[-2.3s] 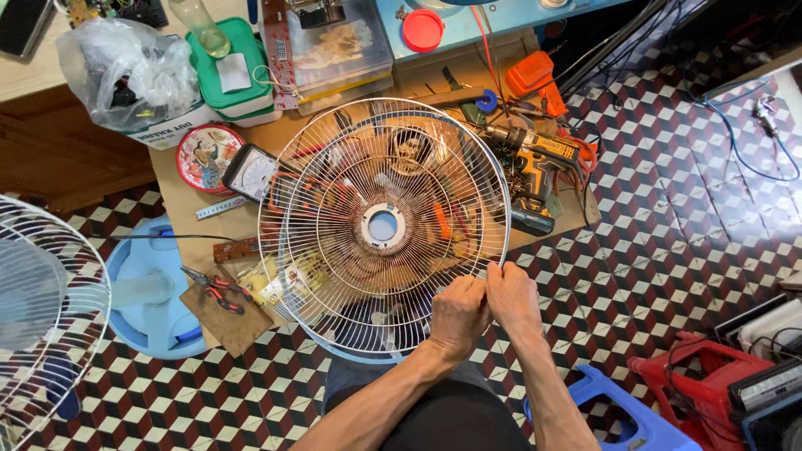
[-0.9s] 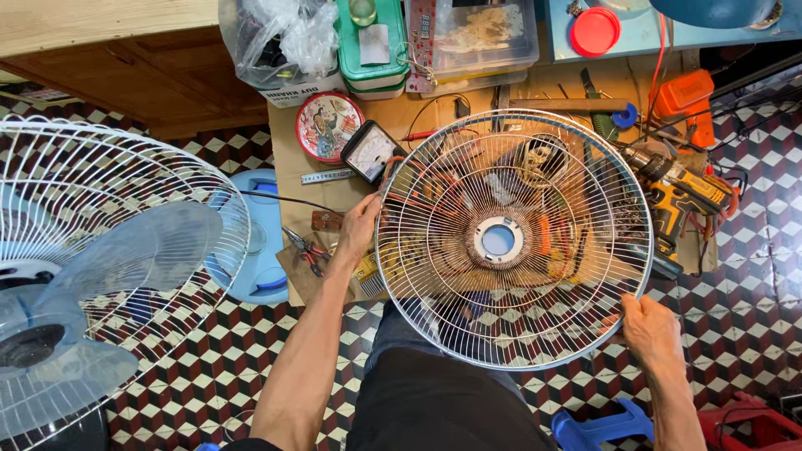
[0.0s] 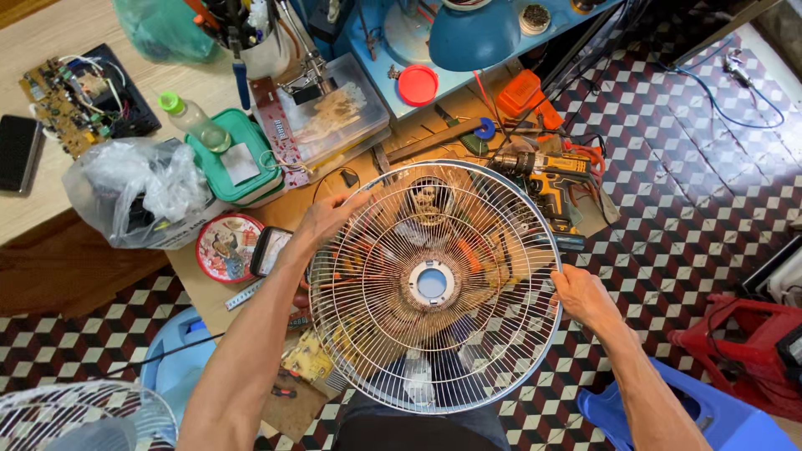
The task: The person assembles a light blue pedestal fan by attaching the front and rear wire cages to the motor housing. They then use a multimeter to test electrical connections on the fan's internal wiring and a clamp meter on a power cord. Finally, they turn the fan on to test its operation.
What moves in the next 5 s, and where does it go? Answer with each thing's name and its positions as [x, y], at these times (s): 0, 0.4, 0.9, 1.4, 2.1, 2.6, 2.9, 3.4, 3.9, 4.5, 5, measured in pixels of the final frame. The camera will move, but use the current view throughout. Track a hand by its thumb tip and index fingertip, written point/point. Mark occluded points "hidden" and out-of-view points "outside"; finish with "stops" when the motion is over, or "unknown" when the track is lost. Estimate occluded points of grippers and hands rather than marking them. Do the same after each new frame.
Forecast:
round wire fan cage with light blue rim: [432, 284] [435, 277] [436, 270] [438, 270] [437, 270] [433, 269] [435, 268] [432, 270] [418, 262] [418, 257] [425, 267]
left hand: [365, 196]/[355, 200] [396, 164]/[395, 165] [388, 164]/[376, 167] [480, 159]/[461, 160] [458, 163]/[447, 158] [411, 162]/[404, 150] [349, 188]/[345, 180] [326, 219]/[314, 211] [307, 240]/[293, 232] [304, 245]/[293, 241] [316, 295]/[310, 301]
right hand: [556, 273]/[554, 283] [555, 267]/[560, 272] [553, 257]/[555, 260] [555, 250]/[557, 257] [550, 246]/[551, 248] [547, 247]/[551, 248] [549, 237]/[552, 243] [543, 228]/[546, 234] [534, 253]/[540, 248] [533, 289]/[541, 280] [540, 298]/[540, 299]

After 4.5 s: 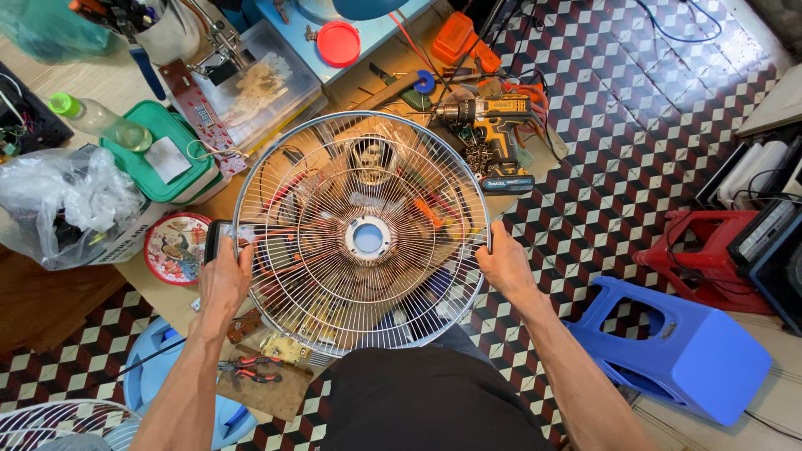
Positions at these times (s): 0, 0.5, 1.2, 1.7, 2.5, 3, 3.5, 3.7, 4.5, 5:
round wire fan cage with light blue rim: [365, 236] [376, 244] [376, 229] [374, 224] [378, 215] [369, 222] [366, 229] [378, 222] [373, 231] [368, 231]
left hand: [249, 246]/[237, 244] [272, 292]/[269, 300] [281, 292]/[276, 302] [286, 296]/[282, 305] [373, 332]/[372, 329] [395, 332]/[393, 325] [394, 337]/[390, 330] [387, 342]/[376, 345] [376, 352]/[370, 354] [334, 355]/[335, 357]
right hand: [483, 244]/[491, 234] [492, 252]/[495, 253] [487, 275]/[490, 275] [464, 297]/[472, 290] [466, 276]/[471, 278] [427, 333]/[444, 321] [433, 331]/[445, 326] [438, 329]/[450, 325] [351, 333]/[332, 299] [357, 328]/[344, 301]

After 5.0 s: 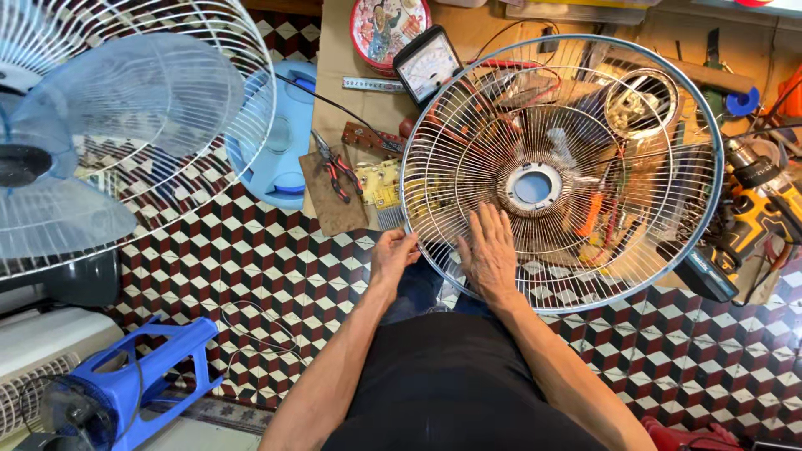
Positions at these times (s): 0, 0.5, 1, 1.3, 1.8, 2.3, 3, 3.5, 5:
round wire fan cage with light blue rim: [546, 180] [557, 180] [557, 180] [560, 189] [545, 184] [572, 193] [629, 317] [686, 175] [500, 163]
left hand: [414, 235]/[409, 236] [427, 251]/[419, 241] [433, 254]/[421, 249] [424, 243]/[413, 248] [418, 240]/[413, 235] [417, 258]/[417, 236] [408, 350]/[403, 337] [540, 328]/[544, 320] [451, 264]/[448, 257]
right hand: [459, 238]/[473, 210] [430, 206]/[444, 172] [431, 210]/[444, 177] [433, 216]/[446, 181] [654, 256]/[668, 257] [690, 290]/[690, 279] [714, 319]/[697, 301] [660, 335]/[652, 304] [459, 263]/[460, 226]

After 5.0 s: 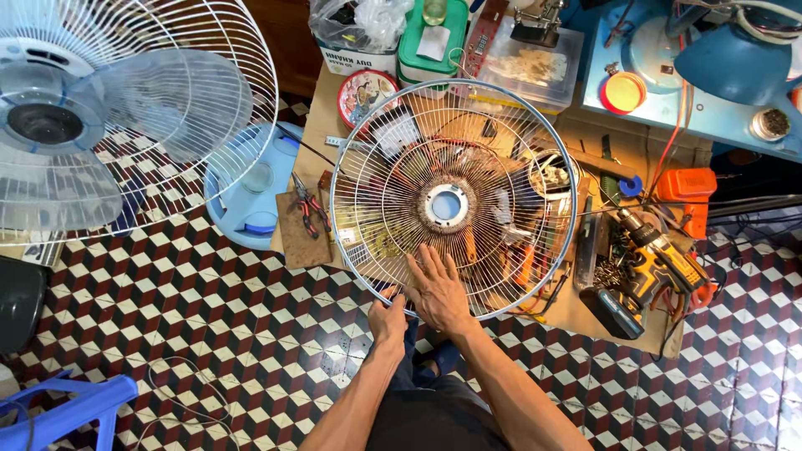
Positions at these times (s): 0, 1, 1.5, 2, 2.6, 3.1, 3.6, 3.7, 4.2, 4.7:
round wire fan cage with light blue rim: [450, 203] [504, 183] [528, 220] [536, 235] [544, 345] [551, 428] [465, 324] [479, 317] [484, 313] [476, 317]
left hand: [401, 296]/[399, 290] [382, 288]/[374, 265] [368, 295]/[363, 268] [363, 300]/[366, 278] [457, 370]/[458, 356] [462, 369]/[471, 339] [374, 344]/[369, 329] [385, 345]/[385, 333] [380, 341]/[367, 333] [374, 344]/[357, 336]
right hand: [408, 290]/[411, 255] [579, 269]/[570, 251] [645, 287]/[635, 261] [623, 298]/[625, 268] [698, 345]/[705, 330] [542, 376]/[574, 342] [403, 370]/[419, 329] [402, 375]/[416, 330] [399, 368]/[402, 328] [427, 354]/[440, 322]

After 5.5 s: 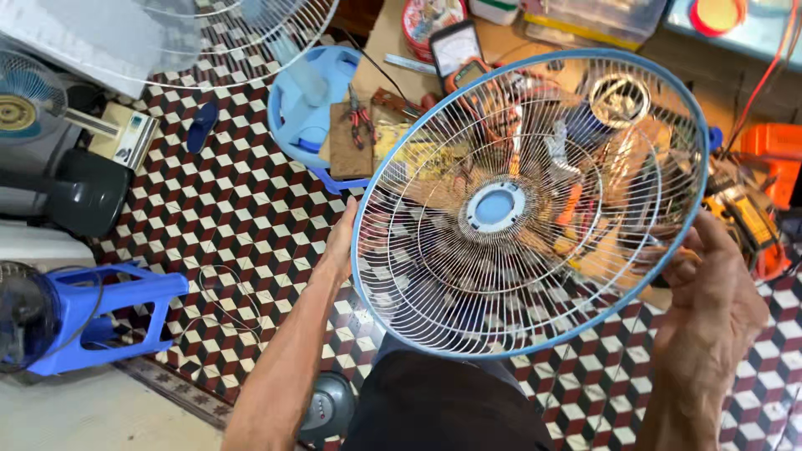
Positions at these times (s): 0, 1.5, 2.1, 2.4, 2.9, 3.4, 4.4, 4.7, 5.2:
round wire fan cage with light blue rim: [514, 205] [452, 157] [460, 159] [447, 195] [400, 225] [187, 90] outside outside outside
left hand: [349, 202]/[378, 206] [265, 201]/[272, 160] [223, 273]/[233, 196] [221, 176]/[222, 131] [243, 284]/[279, 240] outside [2, 96]/[25, 87] outside/[10, 85] outside/[16, 80]
right hand: [728, 258]/[689, 219] [658, 224]/[646, 189] [637, 229]/[623, 203] [539, 225]/[521, 208] [548, 174]/[531, 149] [400, 39]/[418, 2] outside outside outside

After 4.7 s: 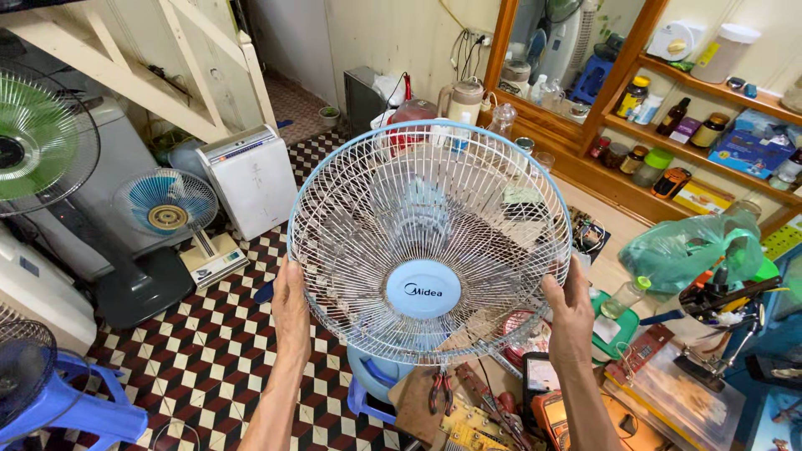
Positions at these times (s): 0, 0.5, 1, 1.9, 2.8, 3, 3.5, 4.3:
round wire fan cage with light blue rim: [427, 253] [427, 252] [426, 249] [428, 248] [430, 239] [426, 235] [449, 243] [419, 245]
left hand: [294, 266]/[294, 251] [296, 264]/[298, 249] [299, 262]/[297, 245] [299, 265]/[297, 249] [301, 263]/[295, 247] [294, 262]/[292, 246] [297, 232]/[313, 234] [289, 208]/[310, 207]
right hand: [550, 280]/[571, 256] [547, 282]/[568, 256] [541, 282]/[561, 255] [543, 278]/[564, 253] [570, 251]/[564, 244] [566, 253]/[559, 245] [585, 258]/[576, 254] [573, 257]/[564, 253]

